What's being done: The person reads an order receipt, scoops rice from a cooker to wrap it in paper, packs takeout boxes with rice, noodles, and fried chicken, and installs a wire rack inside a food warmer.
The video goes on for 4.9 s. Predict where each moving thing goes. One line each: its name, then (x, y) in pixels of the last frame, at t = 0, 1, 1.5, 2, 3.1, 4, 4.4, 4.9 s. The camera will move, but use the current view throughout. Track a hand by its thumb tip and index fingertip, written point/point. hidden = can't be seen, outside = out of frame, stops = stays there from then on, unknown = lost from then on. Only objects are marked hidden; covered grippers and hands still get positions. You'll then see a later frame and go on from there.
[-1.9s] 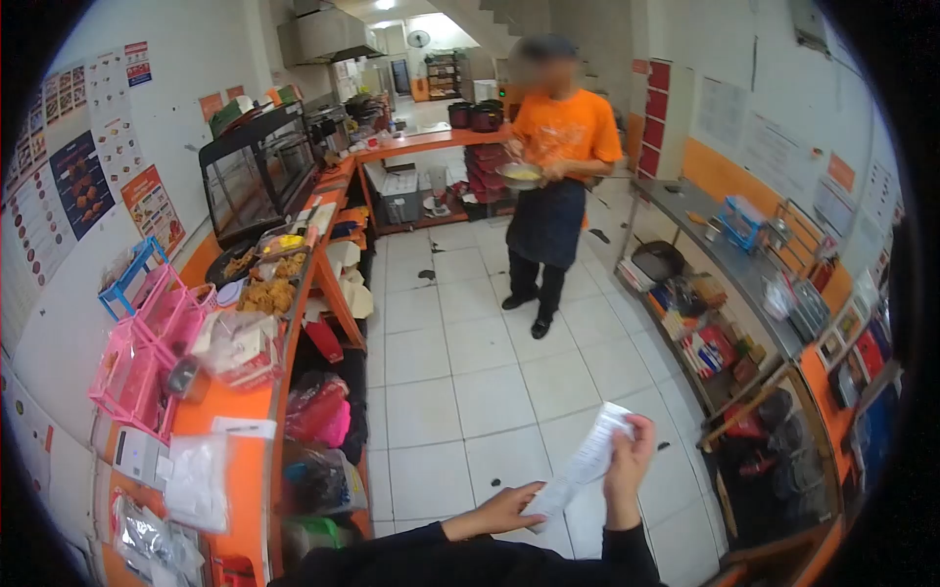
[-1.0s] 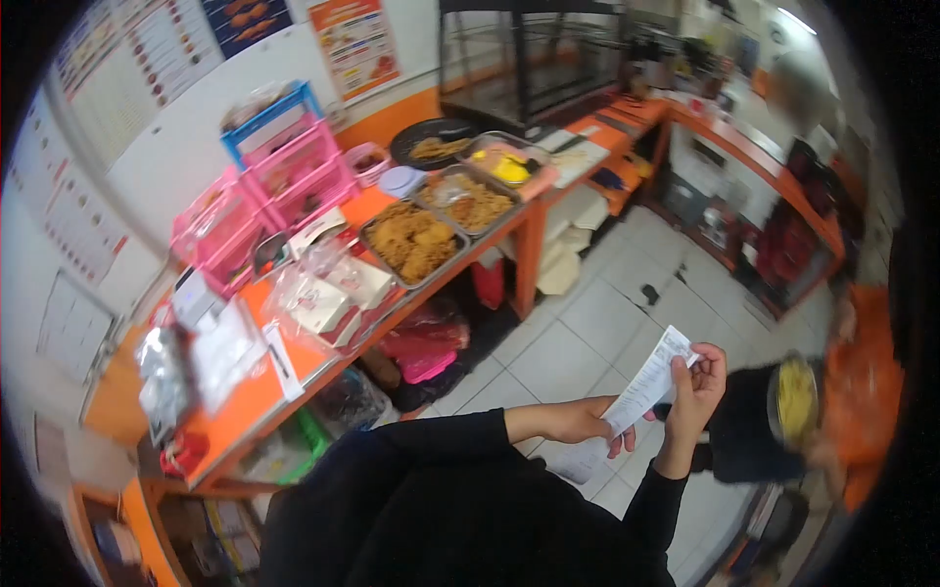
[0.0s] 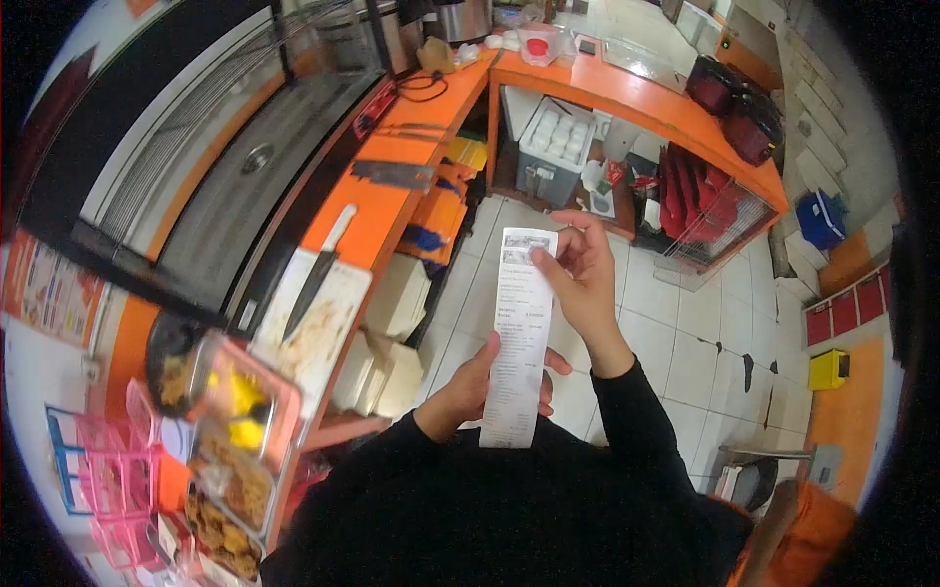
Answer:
white paper receipt: (519, 335) (495, 94) (492, 140) hidden hidden hidden (494, 322) (414, 129)
cream takeout box with flap lid: hidden hidden hidden hidden (472, 164) (358, 222) (345, 223) (352, 210)
left hand: (483, 324)/(552, 331) (504, 85)/(499, 86) (503, 125)/(501, 128) (448, 141)/(441, 145) (477, 176)/(470, 179) (607, 302)/(605, 307) (521, 289)/(513, 294) (461, 123)/(457, 125)
right hand: (534, 253)/(552, 217) (508, 66)/(509, 62) (462, 154)/(461, 156) (442, 155)/(441, 156) (489, 157)/(481, 158) (318, 197)/(318, 206) (329, 201)/(329, 210) (413, 93)/(403, 98)

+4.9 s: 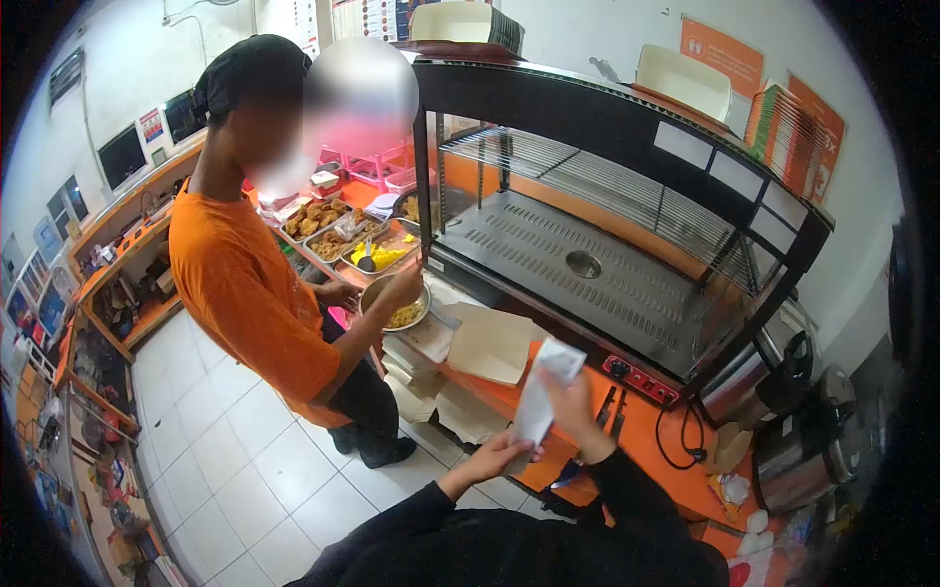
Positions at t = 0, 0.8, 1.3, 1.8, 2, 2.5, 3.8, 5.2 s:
white paper receipt: (540, 396) (706, 195) (684, 178) (695, 170) (700, 173) stops
left hand: (529, 443)/(538, 443) (511, 469)/(511, 451) (527, 462)/(525, 447) (522, 469)/(522, 456) (517, 466)/(518, 454) (502, 454)/(511, 452) (478, 467)/(495, 466) (533, 439)/(535, 457)
right hand: (539, 373)/(539, 365) (702, 145)/(713, 117) (715, 148)/(711, 131) (716, 150)/(718, 138) (712, 150)/(719, 137) (603, 353)/(615, 336) (555, 531)/(559, 525) (551, 521)/(555, 515)

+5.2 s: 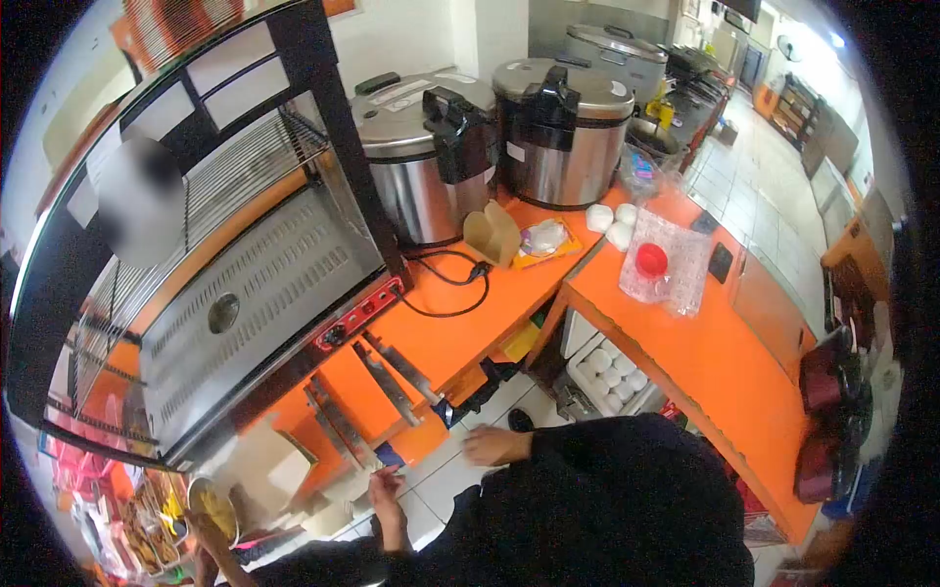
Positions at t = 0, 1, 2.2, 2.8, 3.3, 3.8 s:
small brown paper box: (492, 235) (490, 225) (641, 469) (773, 439) stops
left hand: (370, 475)/(395, 471) (444, 384)/(435, 369) (630, 497)/(655, 449) (769, 467)/(780, 428) (771, 453)/(790, 413) (771, 429)/(782, 402)
right hand: (478, 464)/(474, 457) (499, 236)/(496, 228) (642, 511)/(645, 491) (785, 559)/(796, 551) (860, 399)/(865, 391) (859, 344)/(861, 344)

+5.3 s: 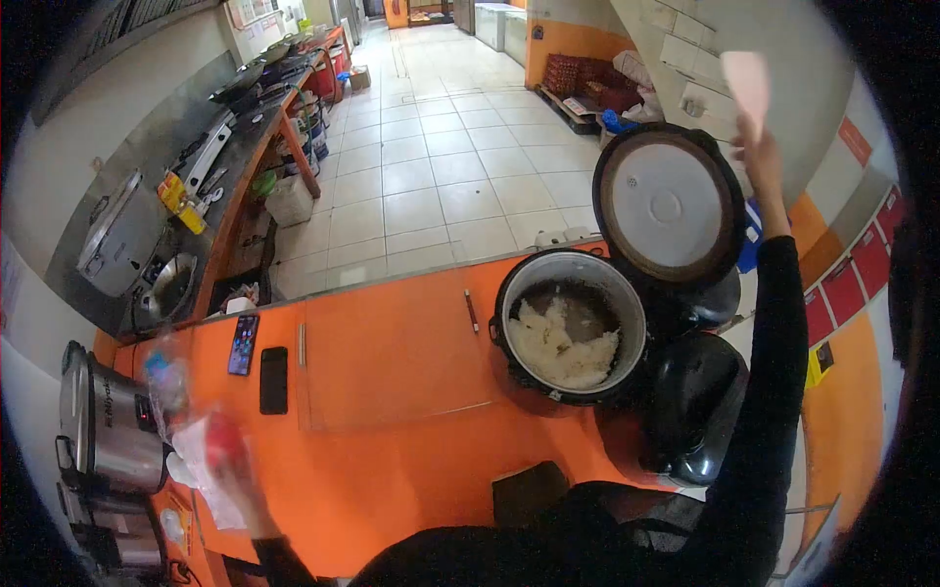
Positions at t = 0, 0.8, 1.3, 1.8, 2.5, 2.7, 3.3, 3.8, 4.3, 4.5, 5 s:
small red plastic bowl: (223, 440) (506, 285) (516, 289) (516, 286) (506, 286) (485, 278) (581, 323) (559, 319) (538, 308) (511, 290) (519, 292)
pink rice paddle: (748, 91) (569, 351) (542, 341) (552, 347) (558, 343) (564, 330) (618, 297) (606, 304) (619, 264) (580, 340) (554, 346)
left hand: (216, 456)/(217, 438) (534, 309)/(468, 271) (541, 316)/(479, 272) (538, 308)/(480, 269) (531, 306)/(469, 272) (513, 299)/(437, 258) (588, 359)/(566, 279) (583, 352)/(535, 282) (564, 342)/(504, 262) (538, 316)/(475, 253) (546, 315)/(482, 266)
right hand: (738, 116)/(738, 127) (588, 352)/(604, 343) (547, 352)/(566, 341) (562, 361)/(575, 347) (571, 356)/(582, 339) (579, 344)/(589, 333) (637, 286)/(638, 289) (630, 333)/(637, 343) (644, 290)/(656, 293) (599, 341)/(615, 337) (563, 355)/(576, 340)

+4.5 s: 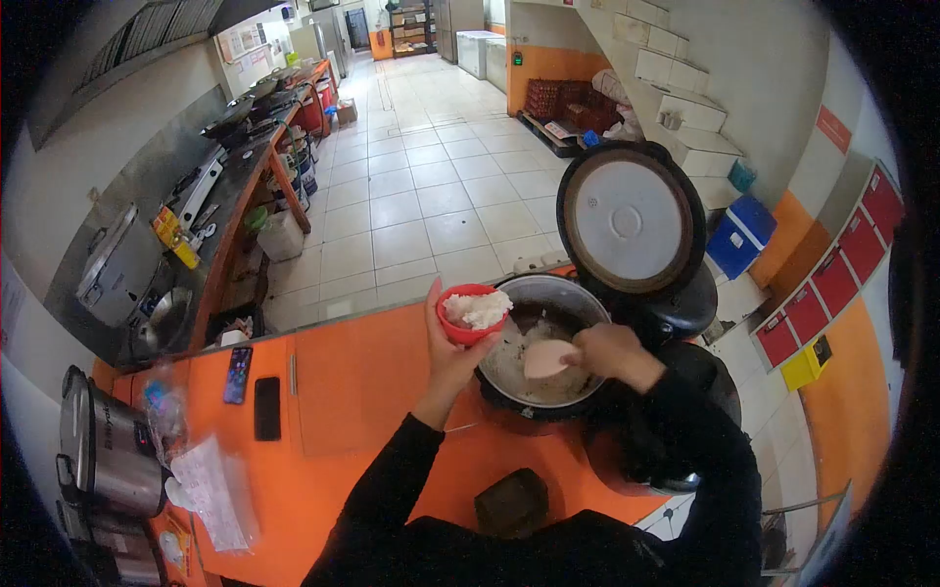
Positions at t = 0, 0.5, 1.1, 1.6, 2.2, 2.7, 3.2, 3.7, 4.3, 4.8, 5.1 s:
small red plastic bowl: (472, 314) (485, 321) (481, 315) (527, 334) (512, 343) (502, 365) (476, 343) stops
pink rice paddle: (549, 358) (528, 367) (528, 369) (545, 327) (565, 345) (524, 362) (547, 364) (526, 369) (550, 374) (523, 369) (528, 369)
left hand: (501, 337)/(440, 282) (512, 336)/(448, 293) (506, 330)/(440, 291) (545, 356)/(494, 293) (545, 369)/(486, 312) (524, 386)/(480, 328) (508, 358)/(446, 312) (512, 355)/(447, 316) stops
right hand: (569, 358)/(586, 353) (537, 374)/(550, 359) (541, 374)/(557, 367) (586, 353)/(593, 346) (591, 375)/(581, 384) (561, 376)/(575, 375) (566, 365)/(582, 354) (532, 370)/(545, 359) (568, 368)/(579, 358) (526, 373)/(541, 363) (540, 377)/(556, 367)

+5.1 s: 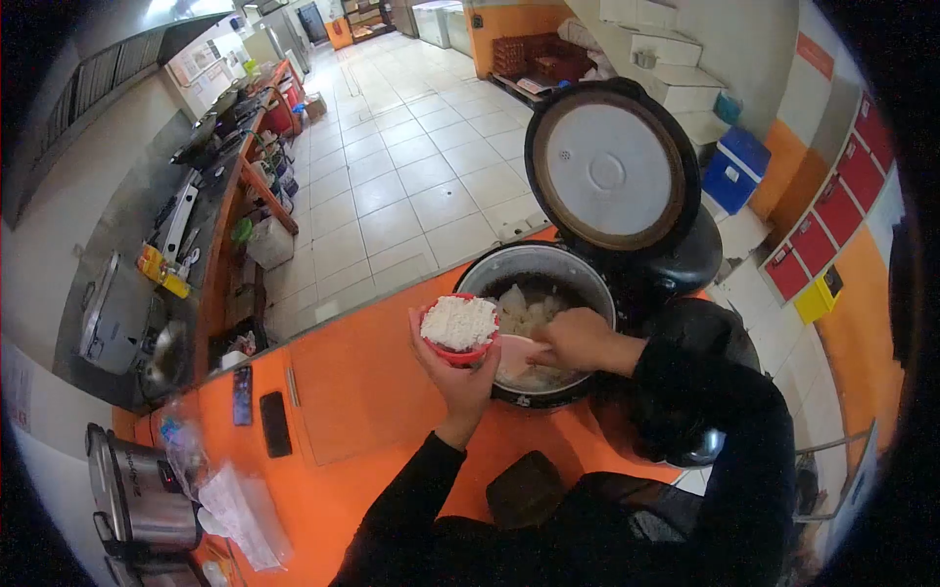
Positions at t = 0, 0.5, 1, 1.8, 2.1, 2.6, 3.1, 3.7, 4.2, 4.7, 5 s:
small red plastic bowl: (458, 329) (443, 329) (513, 323) (510, 495) (506, 498) (449, 471) (425, 475) stops
pink rice paddle: (519, 352) (539, 307) (531, 321) (628, 316) (704, 174) (705, 123) (529, 385) (561, 461) (535, 469) (511, 374) (526, 268)
black rice cooker lid: (613, 170) (613, 170) (613, 170) (613, 170) (613, 170) (607, 165) (523, 316) stops
left hand: (497, 340)/(417, 311) (477, 343)/(407, 301) (542, 344)/(478, 287) (511, 503)/(539, 480) (516, 506)/(536, 480) (468, 497)/(422, 453) (442, 489)/(390, 473) (503, 492)/(500, 466) (503, 487)/(502, 466) (501, 487)/(503, 463) (499, 496)/(504, 470)
right hand: (532, 359)/(549, 345) (562, 317)/(584, 319) (578, 364)/(583, 358) (660, 364)/(669, 355) (711, 225)/(714, 221) (686, 149)/(688, 144) (568, 416)/(576, 379) (544, 486)/(547, 482) (529, 487)/(528, 478) (544, 368)/(535, 339) (544, 253)/(529, 243)

